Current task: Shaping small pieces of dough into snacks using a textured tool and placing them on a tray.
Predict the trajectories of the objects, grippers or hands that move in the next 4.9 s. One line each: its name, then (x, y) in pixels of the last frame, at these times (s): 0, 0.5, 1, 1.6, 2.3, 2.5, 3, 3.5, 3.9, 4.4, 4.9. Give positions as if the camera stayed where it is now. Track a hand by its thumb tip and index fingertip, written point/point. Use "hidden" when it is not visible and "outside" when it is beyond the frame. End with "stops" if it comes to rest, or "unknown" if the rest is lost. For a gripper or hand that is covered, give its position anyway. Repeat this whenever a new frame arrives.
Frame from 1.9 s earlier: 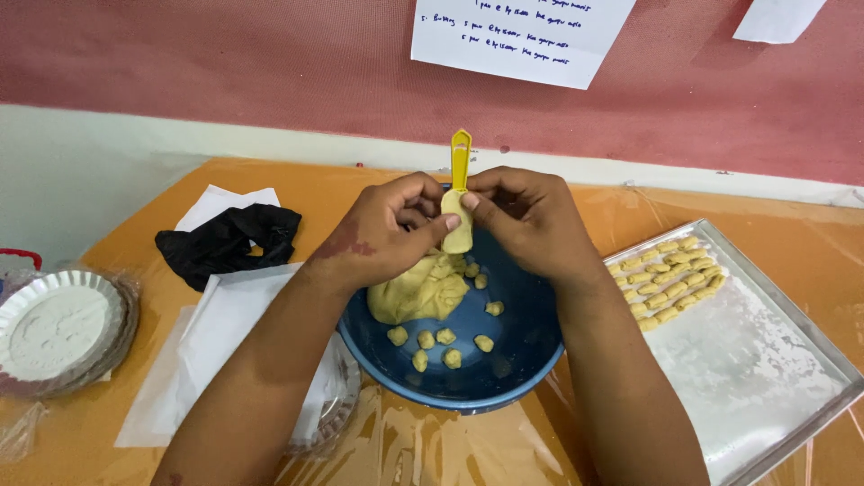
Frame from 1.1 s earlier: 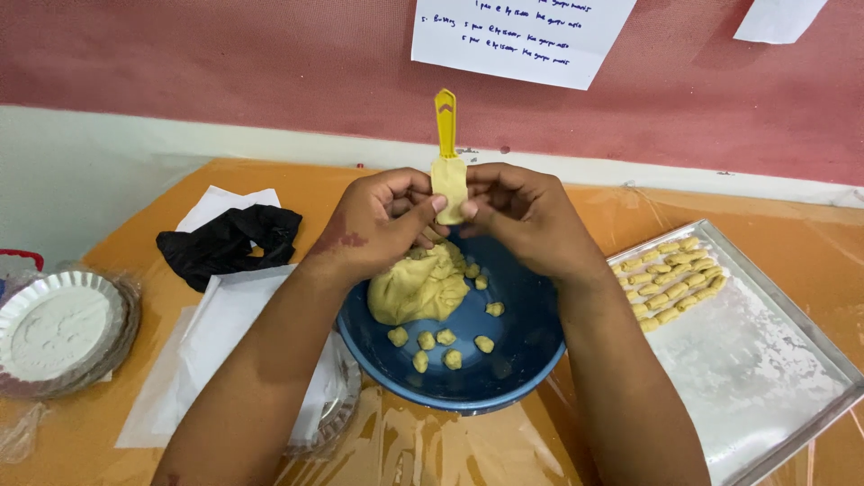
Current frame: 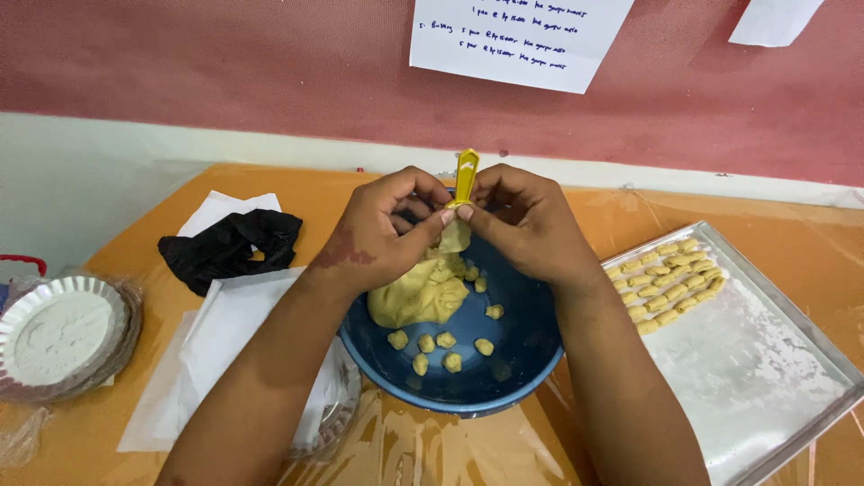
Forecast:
yellow ridged plastic paddle: (460, 203) (457, 210) (456, 194) (448, 156) (453, 162) (456, 161) (451, 156) (452, 160) (452, 180) (450, 193) (449, 181)
small piece of dough: (455, 229) (446, 239) (450, 224) (450, 187) (454, 193) (453, 192) (451, 188) (451, 191) (451, 209) (449, 223) (452, 209)
left hand: (446, 217)/(447, 203) (448, 217)/(443, 208) (450, 219)/(442, 224) (449, 213)/(444, 237) (448, 217)/(437, 235) (448, 226)/(436, 235) (446, 223)/(434, 229) (445, 221)/(433, 223) (443, 211)/(434, 217) (443, 213)/(440, 212) (450, 222)/(436, 227)
right hand: (458, 210)/(461, 199) (457, 205)/(454, 203) (461, 202)/(455, 179) (454, 215)/(449, 204) (452, 222)/(446, 200) (453, 217)/(445, 196) (454, 221)/(445, 190) (455, 218)/(446, 202) (449, 222)/(443, 197) (447, 222)/(445, 196) (443, 228)/(441, 190)

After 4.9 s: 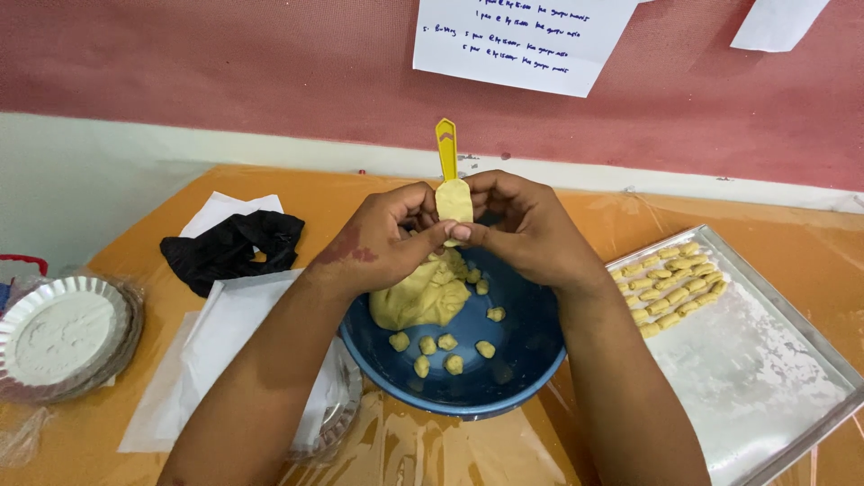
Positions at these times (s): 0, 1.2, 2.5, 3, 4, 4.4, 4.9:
yellow ridged plastic paddle: (452, 182) (451, 199) (454, 205) (435, 175) (437, 183) (449, 196) (447, 198)
small piece of dough: (455, 211) (451, 226) (458, 235) (445, 203) (463, 194) (473, 179) (454, 171)
left hand: (453, 224)/(439, 228) (453, 222)/(448, 214) (444, 214)/(452, 229) (425, 182)/(436, 196) (434, 187)/(443, 164) (438, 206)/(441, 188) (443, 223)/(443, 167)
right hand: (446, 229)/(444, 192) (459, 218)/(456, 192) (466, 204)/(455, 209) (455, 224)/(450, 209) (452, 213)/(452, 161) (488, 190)/(496, 110) (447, 218)/(458, 183)

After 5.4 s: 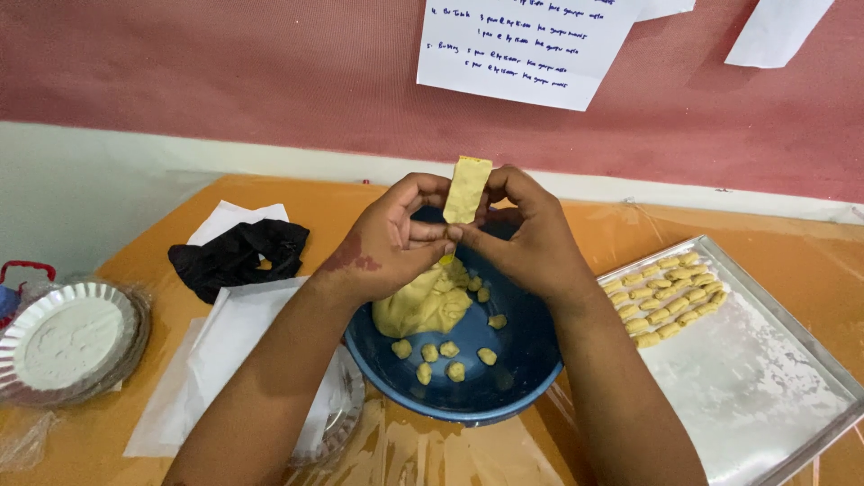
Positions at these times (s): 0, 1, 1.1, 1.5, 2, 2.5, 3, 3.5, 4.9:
small piece of dough: (467, 190) (469, 189) (469, 191) (476, 199) (480, 194) (481, 189) (484, 188) (490, 179) (723, 284)
left hand: (455, 245)/(463, 192) (453, 250)/(465, 194) (456, 250)/(465, 195) (457, 252)/(469, 206) (457, 250)/(472, 210) (453, 249)/(467, 206) (452, 251)/(469, 206) (451, 250)/(468, 209) (449, 238)/(448, 202)
right hand: (454, 230)/(470, 200) (460, 222)/(479, 154) (460, 214)/(476, 154) (463, 218)/(483, 153) (474, 206)/(489, 155) (478, 197)/(498, 148) (471, 207)/(492, 165) (477, 196)/(492, 165) (702, 296)/(705, 282)

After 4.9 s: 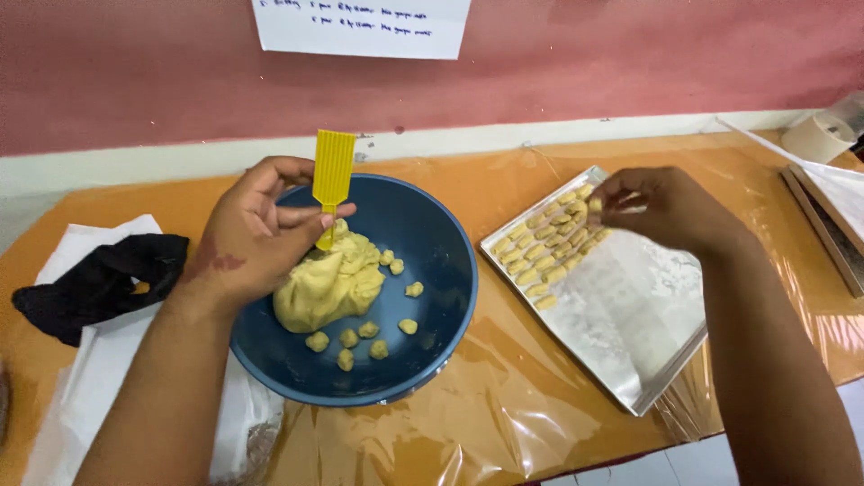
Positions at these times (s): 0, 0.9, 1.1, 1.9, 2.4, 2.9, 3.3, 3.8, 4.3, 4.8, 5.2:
yellow ridged plastic paddle: (331, 189) (332, 191) (329, 188) (297, 180) (300, 178) (300, 182) (304, 189) (297, 198) (294, 205) stops
small piece of dough: (595, 209) (559, 291) (552, 292) stops
small piece of dough: (413, 289) (413, 289) (413, 289) (379, 235) (344, 178) (358, 169) (338, 187) (330, 190) (329, 191) stops
left hand: (334, 216)/(324, 178) (333, 215)/(328, 178) (327, 209)/(320, 175) (297, 202)/(294, 169) (296, 196)/(294, 162) (299, 192)/(310, 167) (310, 196)/(322, 178) (324, 193)/(332, 210) (322, 185)/(326, 208) (318, 192)/(322, 216) (317, 187)/(321, 220)
right hand: (593, 223)/(595, 209) (563, 300)/(554, 291) (566, 300)/(557, 275) (408, 281)/(413, 288) (343, 175)/(312, 168) (357, 146)/(335, 155) (321, 200)/(335, 172) (308, 211)/(315, 171) (337, 176)/(333, 163) (337, 175)/(327, 170) (332, 183)/(322, 180)

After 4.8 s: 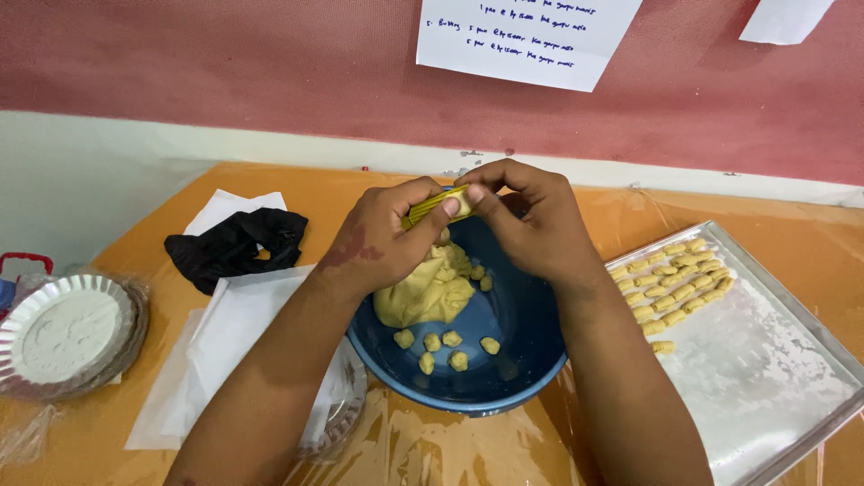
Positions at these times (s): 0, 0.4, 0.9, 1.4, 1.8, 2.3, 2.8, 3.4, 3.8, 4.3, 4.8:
left hand: (449, 201)/(446, 224) (452, 196)/(446, 227) (452, 204)/(445, 216) (455, 207)/(446, 214) (447, 197)/(448, 219) (456, 202)/(457, 221) (452, 214)/(453, 226) (450, 211)/(451, 212) (447, 213)/(450, 234) (456, 204)/(458, 241) (455, 219)/(450, 236)
right hand: (468, 188)/(459, 182) (463, 194)/(454, 190) (460, 192)/(447, 182) (460, 198)/(447, 187) (458, 206)/(449, 183) (467, 196)/(458, 198) (461, 193)/(458, 190) (459, 208)/(450, 175) (468, 189)/(455, 186) (465, 211)/(461, 201) (472, 182)/(462, 183)

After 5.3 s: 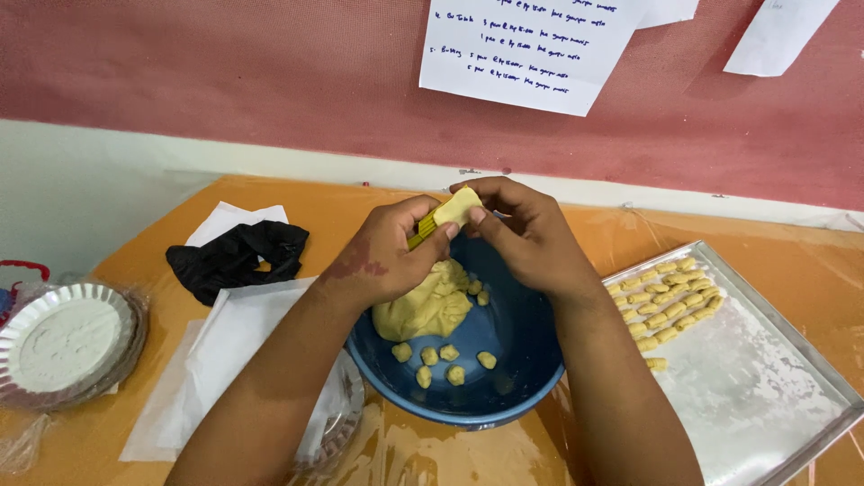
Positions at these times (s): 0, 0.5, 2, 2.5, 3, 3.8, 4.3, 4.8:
yellow ridged plastic paddle: (432, 223) (429, 217) (447, 197) (458, 200) (478, 200) (471, 203) (453, 198) (458, 210)
small piece of dough: (458, 208) (456, 204) (457, 231) (454, 237) (464, 235) (459, 235) (454, 228) (452, 244)
left hand: (453, 223)/(457, 232) (448, 214)/(454, 224) (454, 225)/(443, 213) (444, 213)/(452, 233) (459, 236)/(453, 250) (449, 230)/(444, 249) (449, 217)/(452, 199) (446, 221)/(452, 229)
right hand: (471, 208)/(453, 187) (479, 201)/(460, 187) (465, 212)/(458, 186) (461, 214)/(458, 194) (461, 216)/(466, 205) (464, 208)/(462, 204) (455, 227)/(455, 208) (455, 220)/(454, 202)

